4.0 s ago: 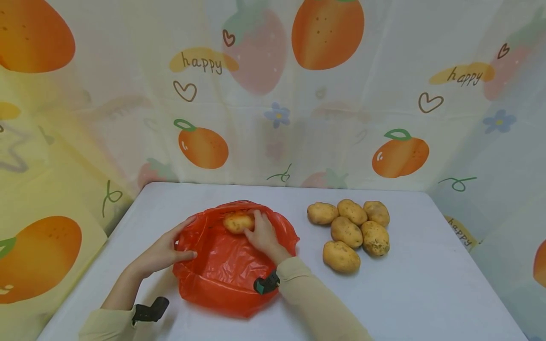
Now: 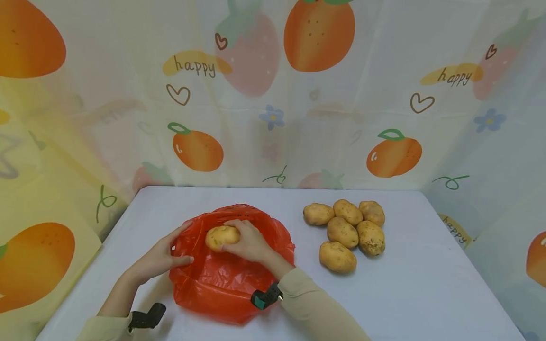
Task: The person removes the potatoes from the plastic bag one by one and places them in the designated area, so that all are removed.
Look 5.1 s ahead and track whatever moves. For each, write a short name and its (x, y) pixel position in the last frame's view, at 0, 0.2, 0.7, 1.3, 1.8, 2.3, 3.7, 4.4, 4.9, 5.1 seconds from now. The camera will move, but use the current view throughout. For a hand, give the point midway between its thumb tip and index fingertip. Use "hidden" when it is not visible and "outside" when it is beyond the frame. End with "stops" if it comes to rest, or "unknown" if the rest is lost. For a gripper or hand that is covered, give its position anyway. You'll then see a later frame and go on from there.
yellow potato: (222, 238) (222, 237) (225, 238) (236, 236) (250, 235) (267, 234) (323, 247) (356, 256) (372, 259) (376, 262)
right hand: (218, 235) (217, 234) (220, 233) (232, 233) (246, 233) (265, 232) (322, 247) (354, 253) (369, 257) (373, 260)

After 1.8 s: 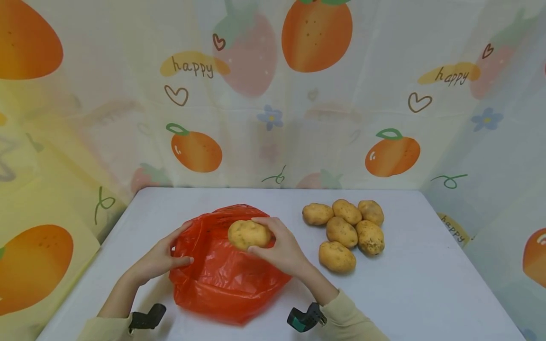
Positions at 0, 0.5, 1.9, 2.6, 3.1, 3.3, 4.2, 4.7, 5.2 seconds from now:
yellow potato: (249, 236) (267, 235) (323, 247) (356, 255) (371, 259) (375, 261) (375, 265) stops
right hand: (246, 234) (264, 233) (321, 247) (354, 253) (368, 256) (372, 259) (372, 263) stops

